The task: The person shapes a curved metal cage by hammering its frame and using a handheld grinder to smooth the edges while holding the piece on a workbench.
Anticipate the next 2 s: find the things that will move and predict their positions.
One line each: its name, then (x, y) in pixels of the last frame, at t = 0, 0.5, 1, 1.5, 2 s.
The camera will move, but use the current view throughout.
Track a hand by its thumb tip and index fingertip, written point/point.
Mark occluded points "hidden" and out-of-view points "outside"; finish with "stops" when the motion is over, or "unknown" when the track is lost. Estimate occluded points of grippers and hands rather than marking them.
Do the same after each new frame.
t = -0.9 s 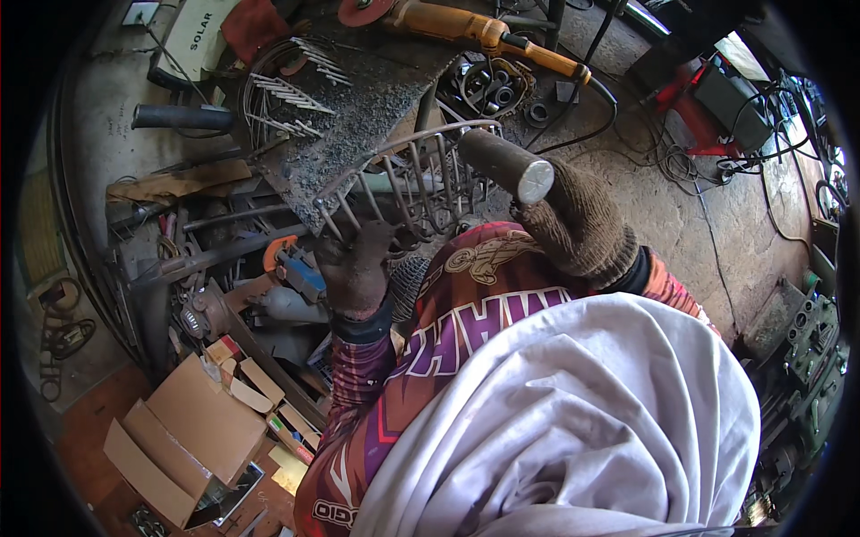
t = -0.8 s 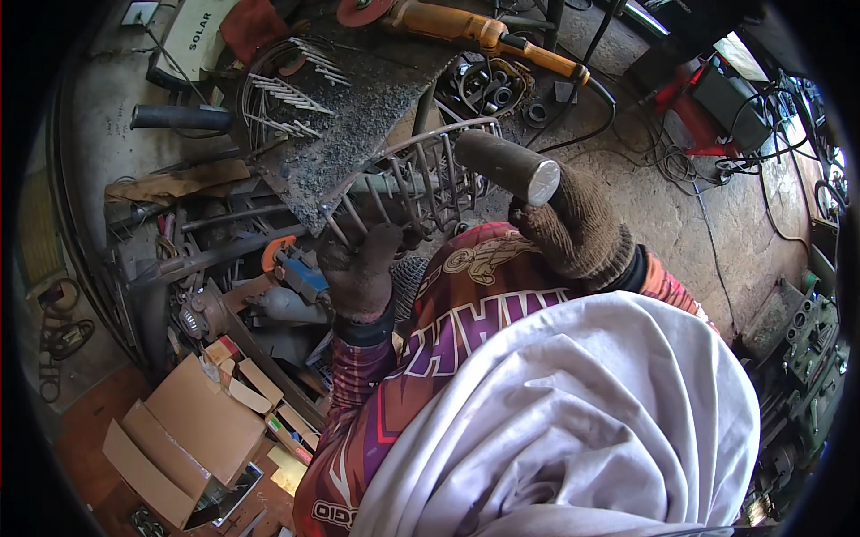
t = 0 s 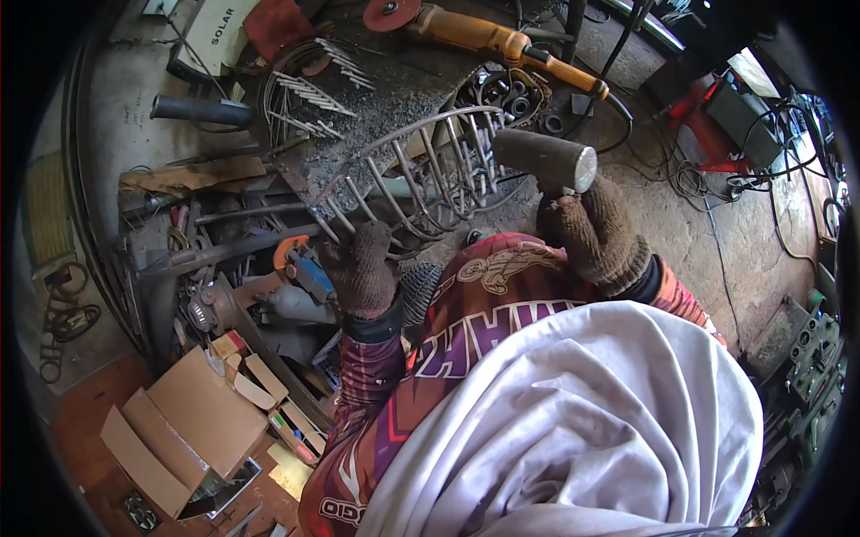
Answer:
hammer with cylindrical steel head: (546, 160) (545, 156) (533, 162) (523, 172) (526, 160)
left hand: (367, 235)/(350, 222) (360, 231)/(338, 205) (366, 228)/(350, 214) (367, 223)/(365, 212) (388, 218)/(384, 213)
right hand: (557, 201)/(535, 169) (555, 196)/(541, 171) (542, 205)/(540, 185) (533, 215)/(533, 195) (536, 203)/(539, 196)

